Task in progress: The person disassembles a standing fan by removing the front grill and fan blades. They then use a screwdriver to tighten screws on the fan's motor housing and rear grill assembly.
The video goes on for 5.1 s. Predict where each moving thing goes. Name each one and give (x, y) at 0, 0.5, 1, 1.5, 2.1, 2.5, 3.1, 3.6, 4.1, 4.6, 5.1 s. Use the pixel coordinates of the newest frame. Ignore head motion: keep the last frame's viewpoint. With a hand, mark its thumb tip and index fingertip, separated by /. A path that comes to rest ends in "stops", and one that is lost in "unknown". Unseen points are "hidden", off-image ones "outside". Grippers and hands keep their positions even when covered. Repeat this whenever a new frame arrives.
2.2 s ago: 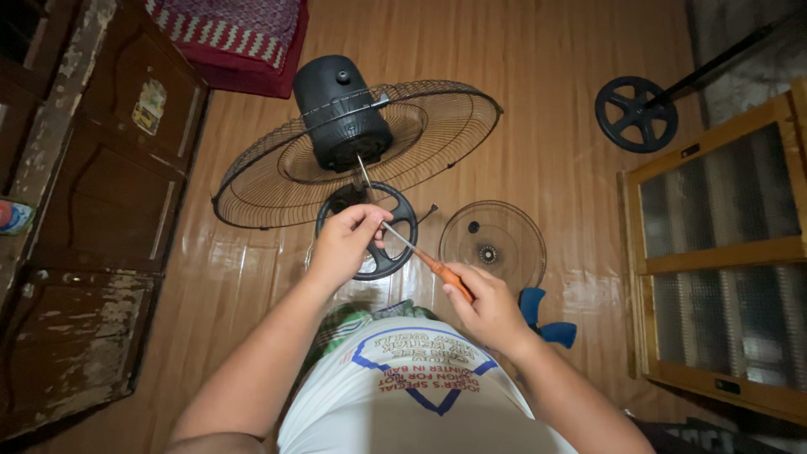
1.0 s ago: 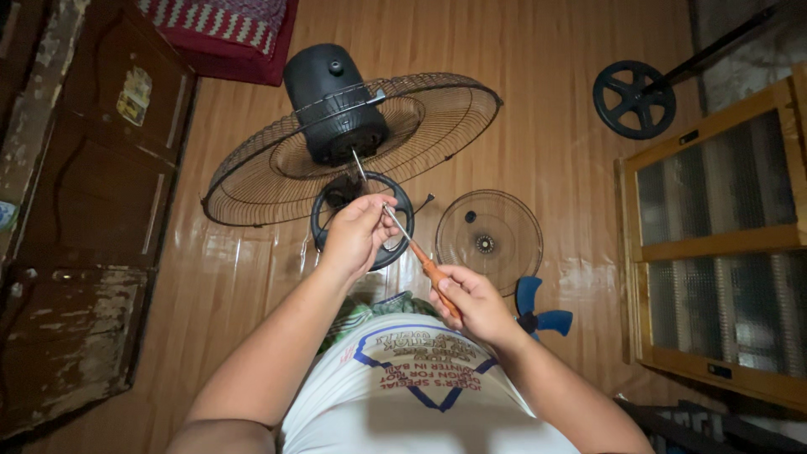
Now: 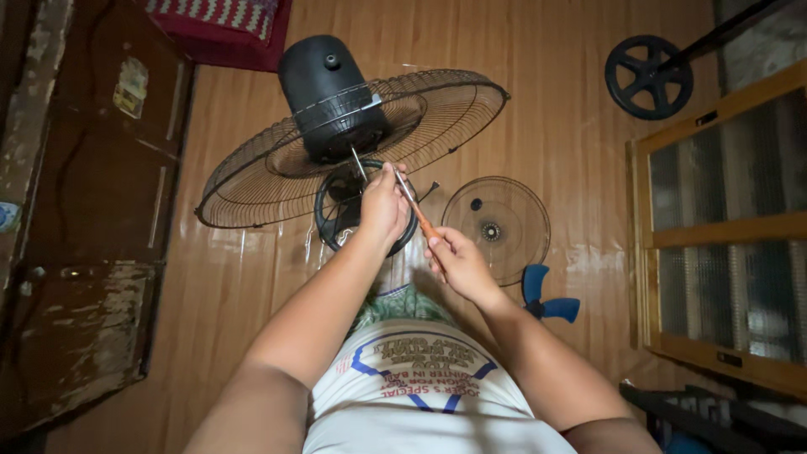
orange-handled screwdriver: (422, 219) (415, 213) (417, 210) (417, 197) (415, 189) (418, 191) (414, 175) (416, 173) (421, 171) stops
black standing fan with rear grill: (348, 141) (348, 141) (348, 141) (348, 141) (345, 129) (348, 133) (333, 125) (333, 125) (340, 121) stops
left hand: (387, 165)/(401, 168) (387, 158)/(399, 159) (385, 156)/(402, 157) (384, 145)/(398, 149) (383, 135)/(397, 140) (392, 136)/(403, 141) (286, 242)/(264, 232) (297, 223)/(252, 207) (259, 185)/(229, 142) (254, 191)/(249, 149) (256, 197)/(257, 151)
right hand: (433, 240)/(426, 241) (419, 231)/(415, 228) (421, 231)/(419, 226) (420, 214)/(419, 209) (414, 203)/(420, 190) (415, 200)/(413, 193) (424, 192)/(420, 184) (425, 192)/(423, 182) (428, 189)/(427, 179) (428, 188)/(427, 178) (424, 194)/(434, 177)

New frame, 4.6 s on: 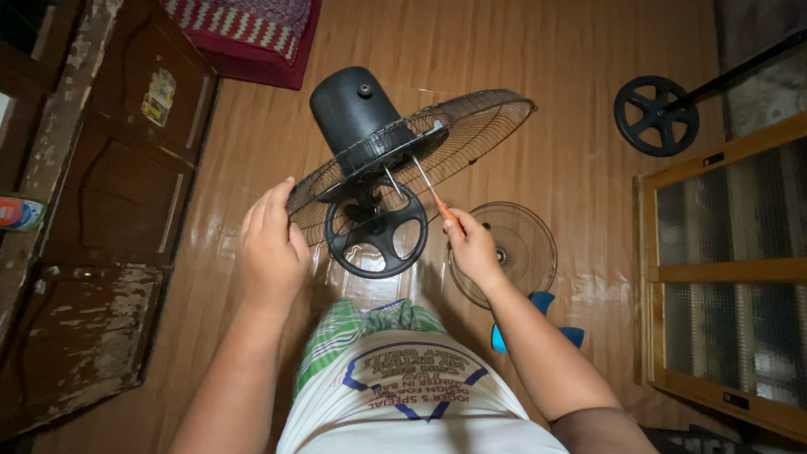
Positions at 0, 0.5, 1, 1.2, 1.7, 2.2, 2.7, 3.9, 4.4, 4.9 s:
orange-handled screwdriver: (441, 204) (440, 202) (442, 199) (447, 197) (448, 198) (447, 200) (441, 201) (441, 186) (444, 189) (449, 185)
black standing fan with rear grill: (381, 161) (381, 164) (380, 165) (381, 165) (379, 164) (342, 163) (331, 164) (353, 166) (352, 171) (349, 172)
left hand: (288, 221)/(289, 182) (289, 226)/(296, 184) (293, 227)/(299, 187) (293, 228)/(299, 186) (287, 226)/(294, 184) (268, 228)/(273, 186) (262, 212)/(266, 180) (269, 218)/(276, 180) stops
right hand: (447, 224)/(446, 214) (442, 229)/(453, 213) (447, 225)/(459, 211) (454, 220)/(459, 214) (457, 220)/(461, 212) (469, 223)/(461, 224) (464, 223)/(453, 227) (465, 205)/(460, 203) (459, 204)/(460, 202) (463, 202)/(464, 198)

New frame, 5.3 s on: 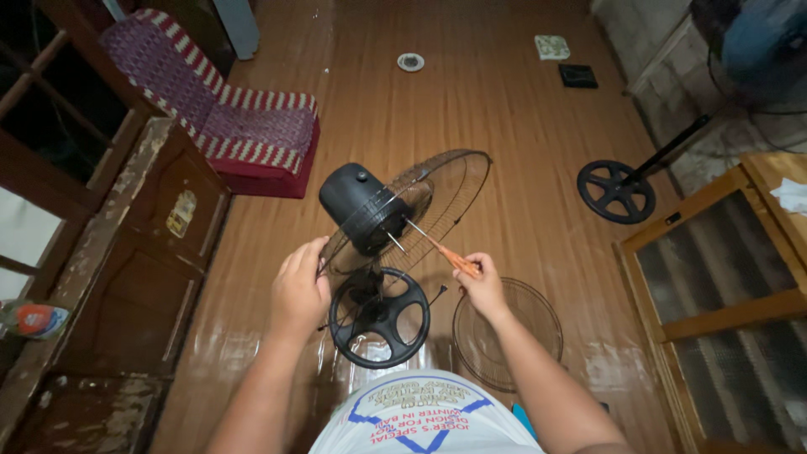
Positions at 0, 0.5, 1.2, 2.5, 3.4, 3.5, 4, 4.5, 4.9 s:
orange-handled screwdriver: (445, 251) (447, 258) (435, 256) (439, 260) (437, 258) (440, 260) (437, 266) (441, 277) (431, 278)
left hand: (316, 271)/(323, 238) (318, 273)/(324, 239) (310, 277)/(316, 243) (310, 282)/(317, 246) (310, 287)/(320, 252) (309, 287)/(319, 252) (309, 288)/(318, 253) stops
right hand: (456, 269)/(464, 261) (455, 274)/(464, 267) (454, 265)/(449, 270) (445, 272)/(450, 265) (447, 274)/(447, 258) (447, 273)/(445, 259) (442, 275)/(439, 270) (448, 293)/(449, 281) (441, 298)/(440, 278)

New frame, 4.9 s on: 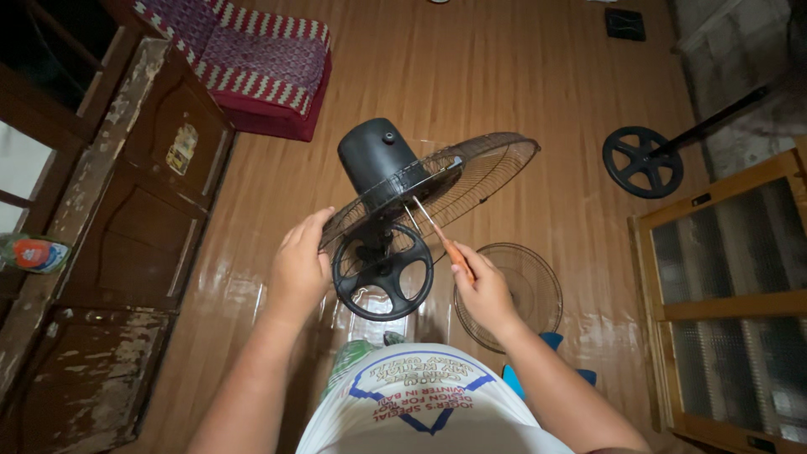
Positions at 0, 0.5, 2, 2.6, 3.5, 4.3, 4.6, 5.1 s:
left hand: (315, 250)/(327, 209) (325, 254)/(336, 212) (329, 254)/(341, 216) (329, 253)/(341, 215) (328, 249)/(340, 212) (339, 255)/(351, 216) (337, 252)/(348, 214) (338, 247)/(348, 212)
right hand: (455, 267)/(458, 245) (451, 263)/(453, 241) (456, 255)/(452, 248) (462, 257)/(459, 251) (470, 259)/(475, 247) (471, 257)/(475, 245) (468, 261)/(463, 250) (463, 255)/(460, 242)

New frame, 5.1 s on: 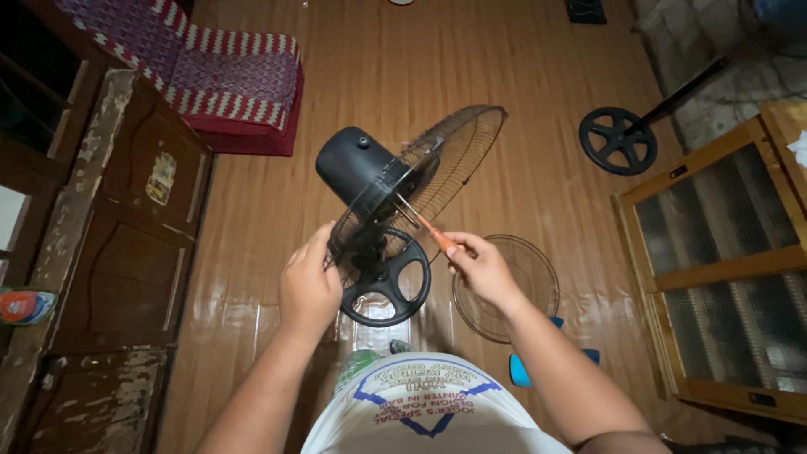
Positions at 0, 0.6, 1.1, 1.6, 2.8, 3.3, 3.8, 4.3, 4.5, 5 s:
orange-handled screwdriver: (438, 236) (436, 236) (436, 240) (441, 240) (413, 258) (412, 261) (413, 266) stops
right hand: (450, 250)/(445, 237) (441, 253)/(436, 233) (450, 246)/(434, 234) (457, 251)/(443, 241) (422, 283)/(418, 253) (421, 285)/(417, 254) (426, 285)/(423, 272) (430, 276)/(423, 274) (430, 283)/(431, 271) (434, 282)/(430, 277)

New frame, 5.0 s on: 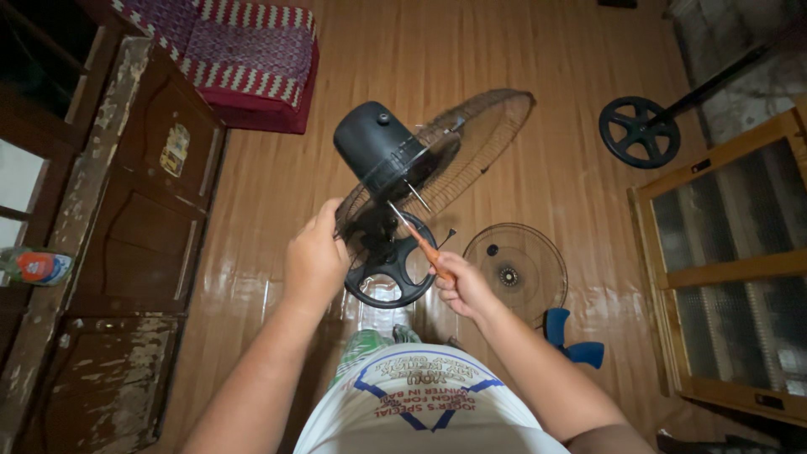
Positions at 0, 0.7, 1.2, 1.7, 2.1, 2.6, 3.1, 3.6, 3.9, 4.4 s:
black standing fan with rear grill: (400, 174) (398, 174) (397, 173) (384, 168) (388, 172) (391, 170) (395, 165) (398, 168) stops
right hand: (442, 261)/(438, 255) (438, 261)/(439, 254) (436, 262)/(436, 254) (436, 256)/(432, 259) (434, 262)/(436, 257) (430, 264)/(429, 262) (436, 259)/(429, 254) (437, 250)/(427, 253) (433, 252)/(427, 253) (430, 252)/(418, 252)

